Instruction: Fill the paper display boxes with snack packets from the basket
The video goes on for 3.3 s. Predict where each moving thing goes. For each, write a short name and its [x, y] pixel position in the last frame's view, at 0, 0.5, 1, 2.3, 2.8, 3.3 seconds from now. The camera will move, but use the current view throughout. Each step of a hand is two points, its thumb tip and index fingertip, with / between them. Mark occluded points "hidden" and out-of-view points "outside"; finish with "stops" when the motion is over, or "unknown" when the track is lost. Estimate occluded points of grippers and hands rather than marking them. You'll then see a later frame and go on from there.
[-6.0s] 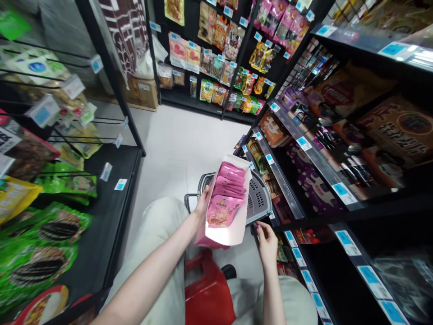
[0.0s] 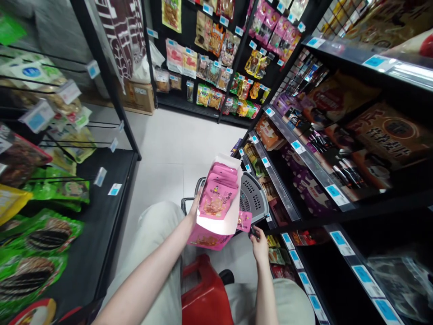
pink snack packet: hidden [230, 215] [234, 218] [287, 279] [247, 227] hidden
right hand: [251, 231]/[255, 229] [244, 219]/[247, 211] [253, 220]/[254, 221] [289, 243]/[276, 234] [258, 233]/[260, 231] [245, 217]/[247, 210]

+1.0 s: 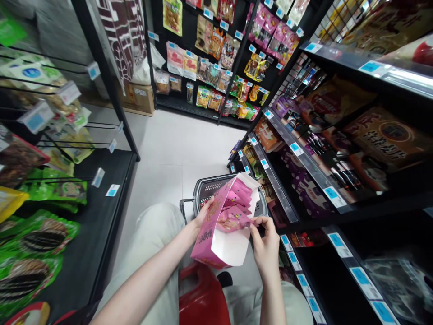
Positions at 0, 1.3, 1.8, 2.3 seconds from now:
pink snack packet: [233, 220] [285, 282] [246, 229] hidden
right hand: [252, 223]/[252, 223] [288, 246]/[275, 236] [257, 235]/[259, 234] [244, 219]/[246, 212]

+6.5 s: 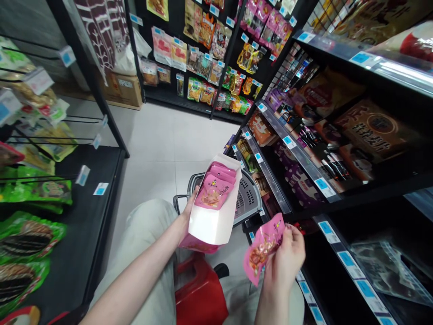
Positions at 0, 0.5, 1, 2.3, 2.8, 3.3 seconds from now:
pink snack packet: [264, 247] [247, 217] hidden hidden hidden hidden
pink snack packet: hidden hidden hidden [288, 260] [253, 249] hidden
right hand: [287, 225]/[286, 227] [260, 220]/[259, 217] [240, 210]/[243, 201] [285, 229]/[282, 221] [264, 230]/[266, 230] [256, 217]/[256, 217]

